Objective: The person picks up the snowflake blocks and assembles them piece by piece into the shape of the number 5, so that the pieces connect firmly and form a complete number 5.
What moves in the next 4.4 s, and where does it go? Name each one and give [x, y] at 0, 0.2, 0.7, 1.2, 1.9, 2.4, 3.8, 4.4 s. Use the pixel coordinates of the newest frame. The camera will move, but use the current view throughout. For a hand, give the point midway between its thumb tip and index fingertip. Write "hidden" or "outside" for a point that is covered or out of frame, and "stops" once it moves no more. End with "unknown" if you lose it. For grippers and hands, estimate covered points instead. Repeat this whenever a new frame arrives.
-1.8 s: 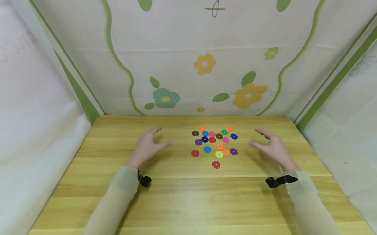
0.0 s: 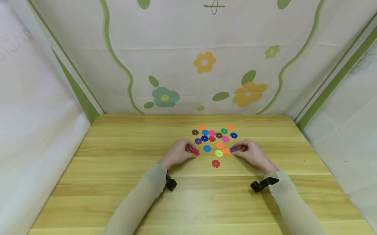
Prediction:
purple snowflake block: [234, 149] [234, 149] [233, 149] [228, 148] [216, 147] [211, 149] [209, 151] [210, 152]
right hand: [234, 151] [234, 150] [233, 148] [229, 147] [217, 148] [211, 150] [208, 151] [209, 152]

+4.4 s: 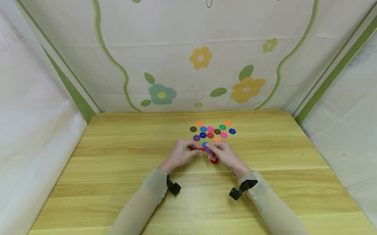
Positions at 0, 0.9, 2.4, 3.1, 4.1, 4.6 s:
red snowflake block: [201, 149] [205, 147] [213, 147] [212, 145] [209, 147] [209, 148]
purple snowflake block: [208, 149] [212, 147] [220, 147] [219, 147] [215, 148] [214, 149]
brown snowflake block: [193, 129] [193, 129] [194, 130] [197, 134] [201, 147] [201, 149]
left hand: [201, 152] [202, 148] [194, 131] [198, 136] [200, 147] [201, 148]
right hand: [207, 149] [212, 148] [220, 148] [220, 147] [216, 148] [214, 146]

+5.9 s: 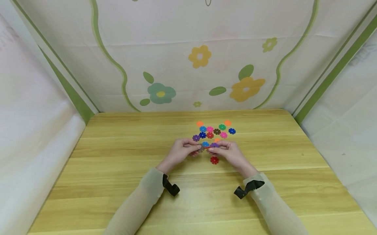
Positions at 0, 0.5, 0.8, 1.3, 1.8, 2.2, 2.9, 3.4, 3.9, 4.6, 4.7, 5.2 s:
purple snowflake block: [196, 138] [196, 138] [196, 138] [196, 138] [196, 138] [197, 137] [196, 142] [196, 146] [196, 147] [200, 148] stops
left hand: [200, 148] [201, 148] [202, 147] [194, 135] [197, 139] [197, 140] [195, 146] [196, 150] [197, 151] [200, 152] stops

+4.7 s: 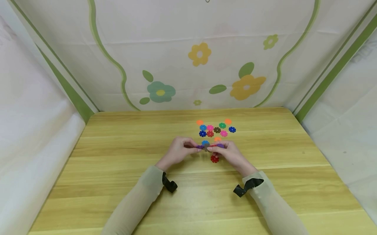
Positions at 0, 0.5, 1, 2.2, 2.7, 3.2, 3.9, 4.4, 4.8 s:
red snowflake block: [213, 146] [214, 146] [214, 145] hidden hidden hidden [221, 142] stops
purple snowflake block: [220, 146] [221, 146] [221, 146] [228, 143] stops
brown snowflake block: [207, 148] [208, 148] [207, 149] [215, 143] stops
purple snowflake block: [200, 147] [201, 147] [202, 147] [209, 142] [210, 143] [209, 144] stops
left hand: [200, 151] [201, 152] [202, 150] [207, 143] [205, 144] [201, 143] stops
right hand: [208, 149] [209, 149] [208, 149] [216, 144] stops

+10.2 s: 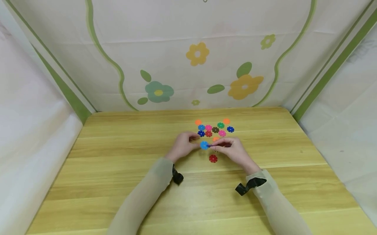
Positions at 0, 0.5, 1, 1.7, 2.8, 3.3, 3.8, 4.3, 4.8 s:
red snowflake block: hidden hidden hidden hidden hidden hidden [222, 153] [218, 159] [216, 164]
purple snowflake block: hidden hidden hidden hidden hidden hidden [228, 157] [221, 164] [218, 170]
dark blue snowflake block: [201, 133] [201, 133] [201, 132] [199, 133] [203, 148] stops
left hand: [201, 141] [202, 142] [202, 133] [202, 136] [202, 153] stops

